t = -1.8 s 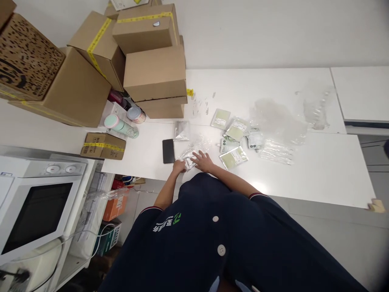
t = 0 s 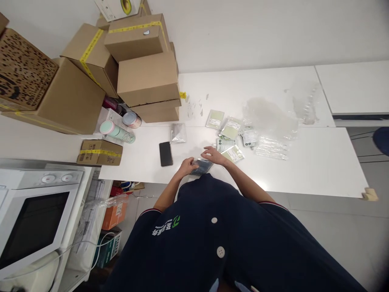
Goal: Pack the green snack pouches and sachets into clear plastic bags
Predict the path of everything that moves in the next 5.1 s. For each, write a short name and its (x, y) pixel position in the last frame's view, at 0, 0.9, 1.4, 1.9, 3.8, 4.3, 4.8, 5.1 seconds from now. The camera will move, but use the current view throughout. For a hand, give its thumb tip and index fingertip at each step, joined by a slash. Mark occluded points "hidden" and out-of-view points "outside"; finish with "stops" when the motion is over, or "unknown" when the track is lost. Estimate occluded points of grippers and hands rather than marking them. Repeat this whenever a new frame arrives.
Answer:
silver sachet in clear plastic wrap: (202, 165) (187, 134) (190, 129) stops
silver sachet with pale green label: (233, 155) (233, 155) (233, 155) (233, 155) (219, 133) (205, 156) (204, 157) (207, 168)
clear plastic bag: (271, 121) (271, 121) (271, 121) (262, 122) (210, 157) (206, 159) (208, 153) (211, 158)
left hand: (198, 166)/(197, 163) (190, 130)/(187, 129) (191, 127)/(187, 122) (207, 141)/(210, 143) (205, 165)/(204, 166) (193, 168)/(191, 165) (197, 164)/(199, 163) (200, 168)/(200, 167)
right hand: (201, 156)/(202, 156) (225, 158)/(224, 156) (268, 127)/(279, 127) (284, 121)/(282, 128) (226, 137)/(227, 135) (210, 157)/(211, 157) (208, 174)/(207, 160) (219, 170)/(213, 169)

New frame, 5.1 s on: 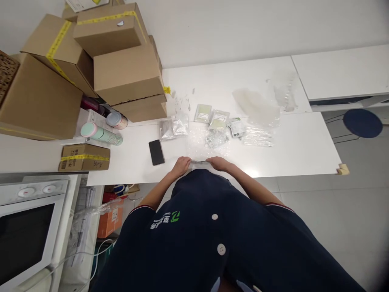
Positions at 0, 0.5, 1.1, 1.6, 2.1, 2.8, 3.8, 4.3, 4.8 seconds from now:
silver sachet with pale green label: (199, 163) (195, 158) (195, 159) (195, 152) (200, 153) (185, 154) (177, 147) stops
clear plastic bag: (202, 152) (197, 150) (197, 155) (198, 151) (200, 153) (185, 153) (177, 147) stops
clear plastic bag: (258, 108) (258, 108) (258, 108) (258, 108) (258, 108) (258, 108) (259, 104) (256, 118) (218, 141)
left hand: (192, 163)/(192, 162) (190, 149)/(189, 149) (191, 161)/(190, 158) (187, 148)/(185, 146) (193, 156)/(193, 151) (183, 150)/(181, 150) (171, 153)/(171, 150) (195, 143)/(195, 139) (210, 145)/(208, 142)
right hand: (211, 163)/(205, 163) (202, 163)/(199, 154) (205, 159)/(200, 159) (207, 160)/(201, 150) (215, 156)/(211, 144) (201, 149)/(200, 151) (272, 118)/(271, 117) (266, 124)/(263, 124) (224, 145)/(222, 143)

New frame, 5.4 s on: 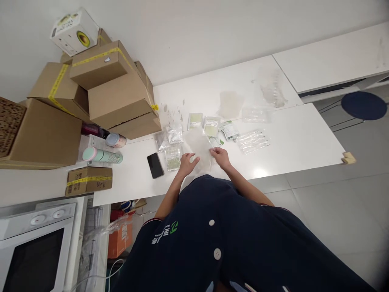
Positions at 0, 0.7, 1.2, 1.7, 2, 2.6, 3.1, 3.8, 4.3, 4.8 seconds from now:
green and white snack pouch: (213, 143) (211, 145) (209, 147) (214, 141) (239, 147) (250, 146) (204, 155) (208, 160) stops
clear plastic bag: (199, 150) (197, 143) (164, 145) (172, 145) (174, 135) (201, 148) (208, 147) stops
left hand: (198, 158)/(196, 155) (186, 150)/(182, 150) (147, 149)/(149, 153) (162, 143)/(164, 147) (166, 132)/(172, 132) (194, 155)/(195, 158) (211, 163)/(212, 165) (205, 171)/(203, 168) (201, 167)/(206, 162) (200, 169)/(204, 167)
right hand: (209, 151)/(210, 153) (215, 138)/(214, 146) (207, 153)/(209, 145) (214, 150)/(210, 147) (247, 149)/(251, 149) (259, 153)/(266, 149) (210, 156)/(214, 152) (213, 162)/(216, 159) (215, 158)/(217, 159) (213, 172)/(210, 160)

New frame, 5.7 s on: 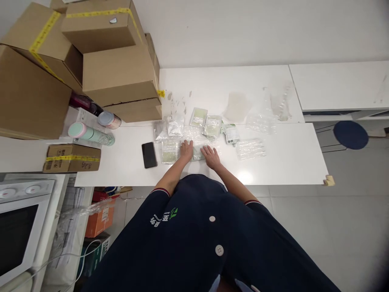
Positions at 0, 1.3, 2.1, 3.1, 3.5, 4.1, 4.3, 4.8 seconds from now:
green and white snack pouch: (198, 152) (200, 153) (205, 164) (198, 167) (193, 153) (190, 146) stops
clear plastic bag: (198, 146) (199, 152) (205, 161) (199, 164) (193, 153) (190, 146) stops
clear plastic bag: (250, 148) (250, 148) (250, 148) (250, 148) (250, 148) (250, 148) (254, 147) (216, 150)
left hand: (190, 147)/(192, 144) (196, 150)/(194, 140) (203, 168)/(202, 161) (198, 165)/(197, 152) (191, 144)/(189, 145) (192, 145)/(190, 138) (192, 146)/(190, 139) (217, 142)/(219, 145)
right hand: (208, 159)/(201, 150) (205, 160)/(198, 155) (212, 155)/(211, 150) (202, 162)/(201, 160) (199, 153)/(199, 147) (221, 149)/(225, 145) (241, 152)/(243, 151) (227, 152)/(228, 156)

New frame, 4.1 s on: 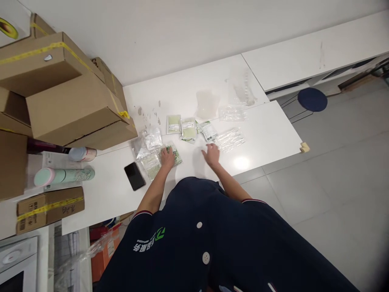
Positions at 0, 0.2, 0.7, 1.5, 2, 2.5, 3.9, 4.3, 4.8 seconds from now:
clear plastic bag: (230, 139) (230, 139) (194, 154) (200, 161) (209, 151) stops
silver sachet with pale green label: (189, 129) (189, 129) (189, 129) (189, 129) (188, 126) (197, 143) (206, 167) (204, 167) (202, 168)
left hand: (174, 154)/(171, 148) (174, 155)/(171, 149) (192, 147)/(197, 147) (193, 130)/(193, 129) (193, 138)/(192, 128) (189, 141)/(190, 143) (196, 166)/(194, 166) stops
right hand: (202, 150)/(205, 145) (221, 147)/(223, 145) (204, 153)/(207, 156) (208, 146)/(208, 148) (223, 142)/(222, 145) (219, 148)/(218, 144) (212, 170)/(214, 171) (212, 171)/(216, 174) (205, 178)/(204, 167)

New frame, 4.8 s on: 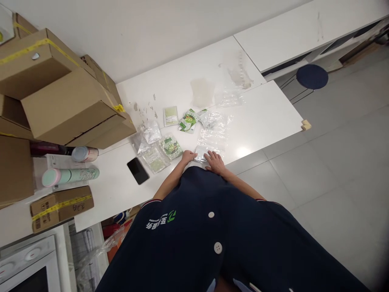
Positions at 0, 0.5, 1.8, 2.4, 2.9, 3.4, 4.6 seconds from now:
clear plastic bag: (211, 140) (212, 135) (206, 150) (205, 147) (206, 147) (205, 151) (189, 153)
silver sachet with pale green label: (204, 157) (206, 145) (207, 151) (205, 147) (206, 148) (205, 151) (189, 152)
left hand: (197, 154)/(195, 157) (198, 139)/(197, 139) (200, 152)/(196, 156) (196, 146)/(191, 145) (207, 148)/(205, 136) (205, 151)/(204, 149) (194, 156)/(192, 147)
right hand: (207, 166)/(205, 155) (213, 144)/(211, 144) (216, 152)/(213, 153) (216, 143)/(221, 141) (212, 141)/(216, 142) (204, 137)/(206, 146) (185, 141)/(187, 138)

